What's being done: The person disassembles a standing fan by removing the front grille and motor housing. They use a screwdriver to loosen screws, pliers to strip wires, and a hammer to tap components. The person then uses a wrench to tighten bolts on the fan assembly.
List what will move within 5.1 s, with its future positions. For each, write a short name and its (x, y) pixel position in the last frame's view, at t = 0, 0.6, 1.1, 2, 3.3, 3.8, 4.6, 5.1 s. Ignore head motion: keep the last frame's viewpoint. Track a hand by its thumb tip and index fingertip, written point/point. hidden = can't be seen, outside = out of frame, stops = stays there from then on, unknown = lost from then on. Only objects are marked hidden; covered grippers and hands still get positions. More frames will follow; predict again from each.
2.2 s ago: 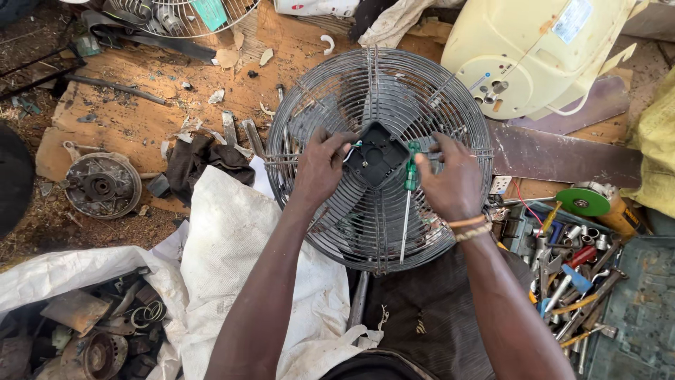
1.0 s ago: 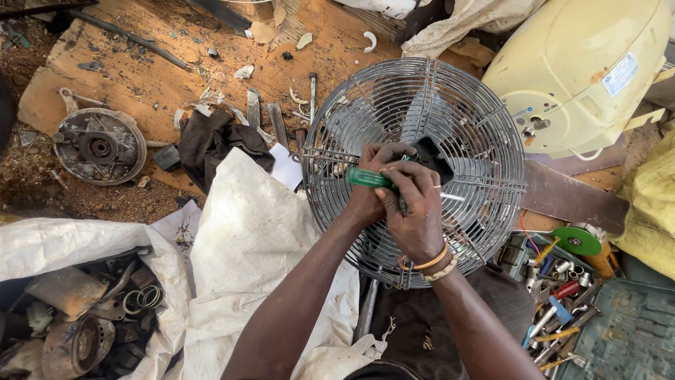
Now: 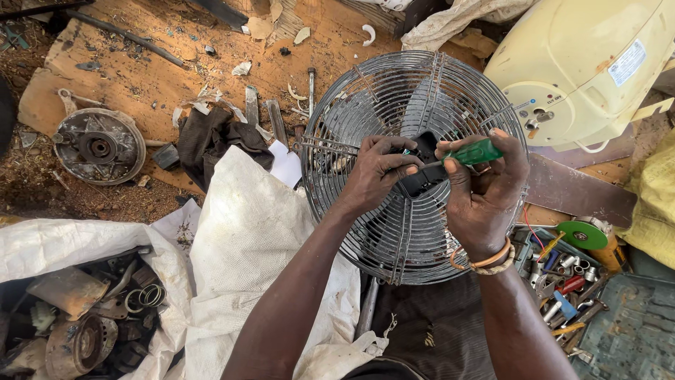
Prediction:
green-handled screwdriver: (448, 159) (448, 160) (447, 163) (445, 165) (435, 161) (440, 157) (440, 148) (443, 151)
left hand: (415, 174)/(421, 166) (416, 173)/(419, 167) (416, 174)/(420, 168) (416, 175)/(421, 167) (415, 217)/(412, 141) (416, 216)/(408, 131) (413, 210)/(408, 133) (409, 210)/(403, 134)
right hand: (447, 163)/(496, 138) (443, 165)/(492, 137) (448, 166)/(496, 141) (446, 164)/(492, 143) (414, 167)/(424, 151) (416, 167)/(427, 151) (410, 168)/(422, 148) (414, 167)/(419, 152)

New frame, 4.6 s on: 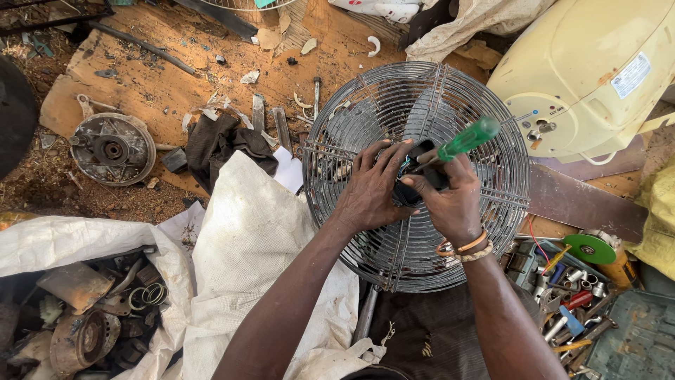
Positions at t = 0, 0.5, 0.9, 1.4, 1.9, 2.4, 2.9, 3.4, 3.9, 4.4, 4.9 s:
green-handled screwdriver: (437, 157) (441, 160) (515, 197) (513, 216) (454, 176) (443, 155) (446, 178) stops
black plastic junction box: (418, 172) (417, 173) (417, 171) (421, 158) (410, 174) (420, 161) (414, 123) (419, 115) (284, 77) (384, 216) (341, 248)
left hand: (414, 219)/(409, 141) (409, 218)/(404, 143) (414, 216)/(399, 140) (428, 188)/(397, 126) (405, 213)/(405, 147) (426, 185)/(402, 131) (425, 126)/(392, 119) (436, 139)/(406, 108) (312, 124)/(276, 106) (372, 251)/(394, 240) (303, 207)/(351, 191)
right hand: (410, 176)/(422, 157) (413, 176)/(418, 161) (472, 191)/(486, 181) (485, 222)/(485, 219) (434, 171)/(434, 182) (438, 173)/(445, 166) (433, 183)/(441, 176) (433, 182)/(442, 173) (434, 175)/(442, 167) (450, 208)/(401, 197) (326, 293)/(335, 262)

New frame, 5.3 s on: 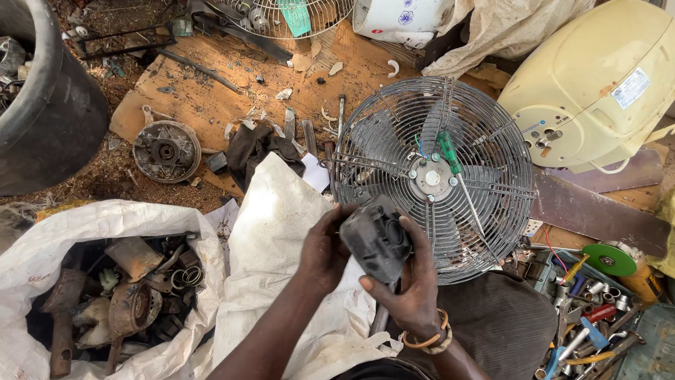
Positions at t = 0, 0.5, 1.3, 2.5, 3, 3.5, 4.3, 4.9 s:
black plastic junction box: (377, 239) (405, 231) hidden hidden hidden hidden hidden hidden
left hand: (333, 206)/(356, 206) (127, 262)/(112, 262) (37, 259)/(18, 266) unknown
right hand: (364, 278)/(404, 216) (459, 236)/(406, 216) (433, 255)/(412, 245) unknown

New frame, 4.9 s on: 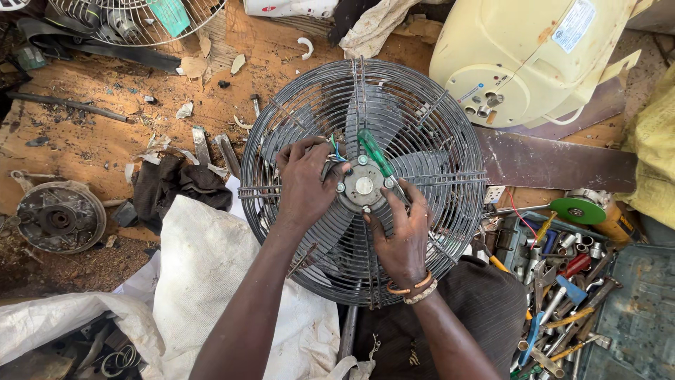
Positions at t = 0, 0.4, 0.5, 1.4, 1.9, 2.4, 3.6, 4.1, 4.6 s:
green-handled screwdriver: (393, 180) (389, 184) (387, 191) (507, 185) (501, 185) stops
fan with round metal grille: (364, 185) (364, 184) (364, 185) (360, 182) (357, 181) (362, 183) hidden hidden (338, 171)
left hand: (349, 169)/(342, 155) (339, 159)/(326, 157) (343, 161)/(327, 156) (335, 157)/(319, 153) (327, 162)/(323, 158) (333, 180)/(326, 171) unknown
right hand: (366, 218)/(382, 191) (374, 215)/(385, 191) (392, 213)/(391, 191) (508, 205)/(521, 182) (477, 342)/(479, 331) (523, 321)/(534, 315) outside outside outside

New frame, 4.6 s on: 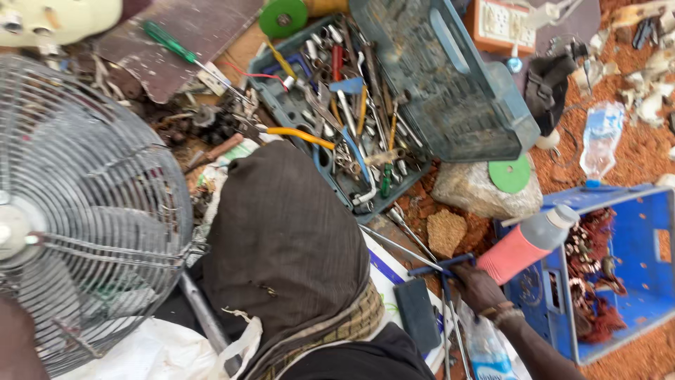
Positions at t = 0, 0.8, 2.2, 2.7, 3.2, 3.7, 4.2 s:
fan with round metal grille: (37, 224) (12, 218) (5, 222) stops
blue T-handle socket wrench: (451, 311) hidden (393, 146) (99, 129) (55, 66) outside (252, 95)
left hand: outside/(7, 272) outside (145, 260)/(115, 208) (156, 204)/(128, 178) (104, 196)/(86, 169) (69, 204)/(54, 185) (67, 229)/(50, 205)
right hand: (446, 277)/(447, 268) (413, 236)/(415, 224) (429, 145)/(409, 123) unknown

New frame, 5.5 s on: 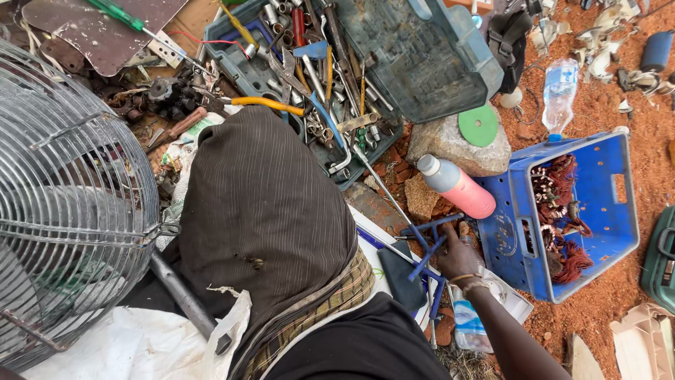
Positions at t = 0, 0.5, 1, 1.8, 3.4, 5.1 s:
blue T-handle socket wrench: hidden (476, 259) (573, 164) outside (459, 218) (426, 209)
blue T-handle socket wrench: (401, 254) (401, 254) (401, 254) (401, 254) (401, 254) (407, 221)
clear water bottle with blue label: (470, 322) (489, 317) (452, 306) stops
right hand: (437, 246)/(443, 224) (486, 244)/(515, 227) (650, 150)/(667, 132) unknown

